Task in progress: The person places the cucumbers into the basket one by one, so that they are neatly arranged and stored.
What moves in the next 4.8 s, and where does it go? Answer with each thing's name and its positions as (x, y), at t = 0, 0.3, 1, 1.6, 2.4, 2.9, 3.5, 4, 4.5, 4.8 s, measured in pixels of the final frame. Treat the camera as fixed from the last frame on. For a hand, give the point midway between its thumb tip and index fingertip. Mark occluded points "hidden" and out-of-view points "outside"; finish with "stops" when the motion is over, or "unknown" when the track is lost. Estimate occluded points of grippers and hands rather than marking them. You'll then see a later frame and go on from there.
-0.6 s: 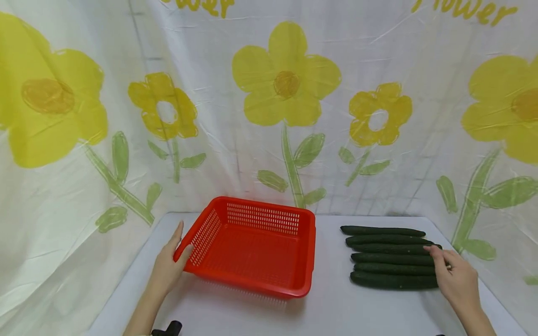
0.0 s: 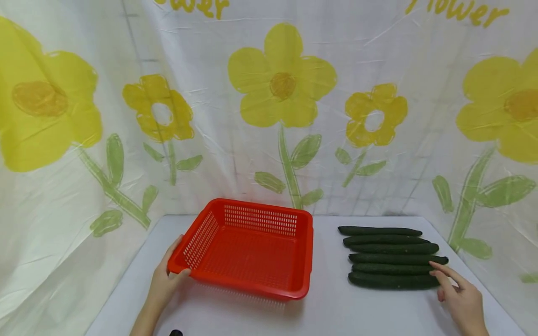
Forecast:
dark green cucumber: (397, 281) (397, 281) (396, 284) (396, 286) (389, 283) (380, 259) (341, 232) (309, 221) (284, 209) (268, 206)
right hand: (429, 266) (417, 273) (405, 285) (407, 286) (400, 283) (389, 259) (351, 233) (319, 223) (294, 210) (278, 207)

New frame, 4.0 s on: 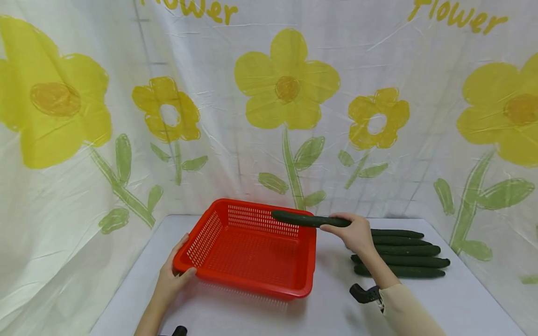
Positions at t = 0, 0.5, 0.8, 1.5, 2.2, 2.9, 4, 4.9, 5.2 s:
dark green cucumber: (312, 221) (288, 209) (272, 206) (256, 208) (256, 222) (258, 232) (261, 236) stops
right hand: (322, 223) (298, 211) (282, 207) (261, 212) (260, 224) (261, 232) (292, 213) (384, 247) (401, 254)

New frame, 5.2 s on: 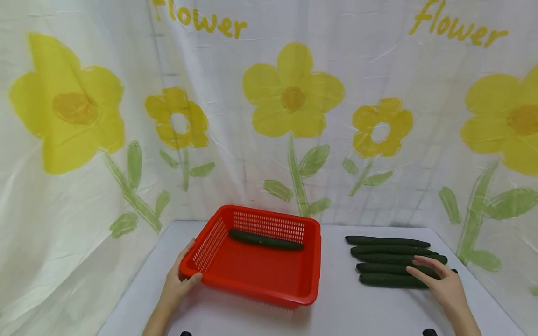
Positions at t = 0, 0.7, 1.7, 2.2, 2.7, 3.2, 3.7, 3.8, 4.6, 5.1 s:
dark green cucumber: (404, 281) (403, 281) (408, 286) (408, 286) (408, 285) (409, 279) (413, 266) (417, 259) (403, 247) (346, 229)
right hand: (407, 262) (403, 274) (401, 286) (399, 286) (399, 285) (401, 278) (405, 264) (408, 259) (388, 243) (335, 227)

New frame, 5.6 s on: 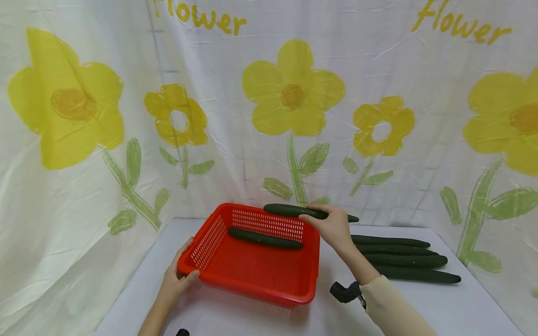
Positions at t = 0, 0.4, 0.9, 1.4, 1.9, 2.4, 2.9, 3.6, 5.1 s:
dark green cucumber: (311, 214) (290, 203) (274, 204) (267, 214) (266, 226) (266, 238) (265, 240) (262, 247) (262, 251)
right hand: (299, 212) (277, 201) (263, 201) (256, 212) (253, 223) (256, 230) (253, 238) (253, 241) (292, 237)

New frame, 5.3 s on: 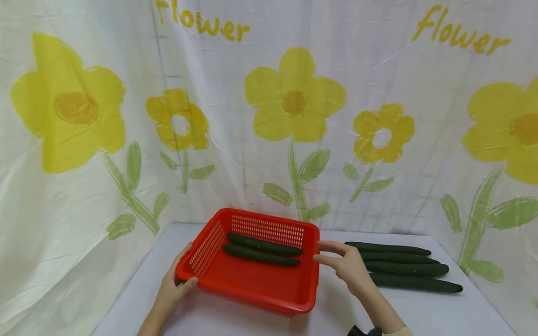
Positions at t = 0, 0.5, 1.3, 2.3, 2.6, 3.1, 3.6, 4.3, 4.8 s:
dark green cucumber: (410, 282) (410, 282) (410, 282) (410, 281) (411, 285) (412, 285) (412, 285) (413, 277) (420, 266)
right hand: (312, 249) (351, 254) (395, 263) (403, 278) (405, 282) (406, 284) (406, 284) (407, 276) (413, 264)

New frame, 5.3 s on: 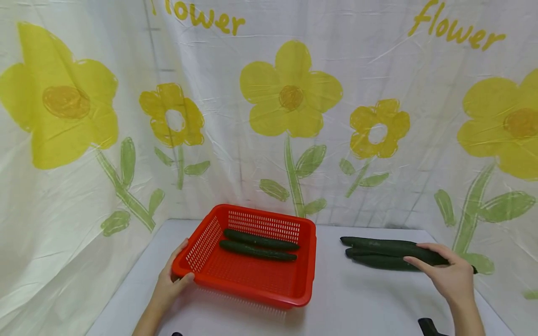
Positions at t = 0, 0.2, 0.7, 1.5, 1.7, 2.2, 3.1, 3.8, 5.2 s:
dark green cucumber: (416, 253) (409, 251) (372, 245) (312, 217) (298, 210) (269, 205) (260, 225) (257, 245) (252, 271)
right hand: (410, 251) (403, 251) (365, 241) (306, 217) (293, 209) (263, 205) (254, 225) (251, 241) (263, 221)

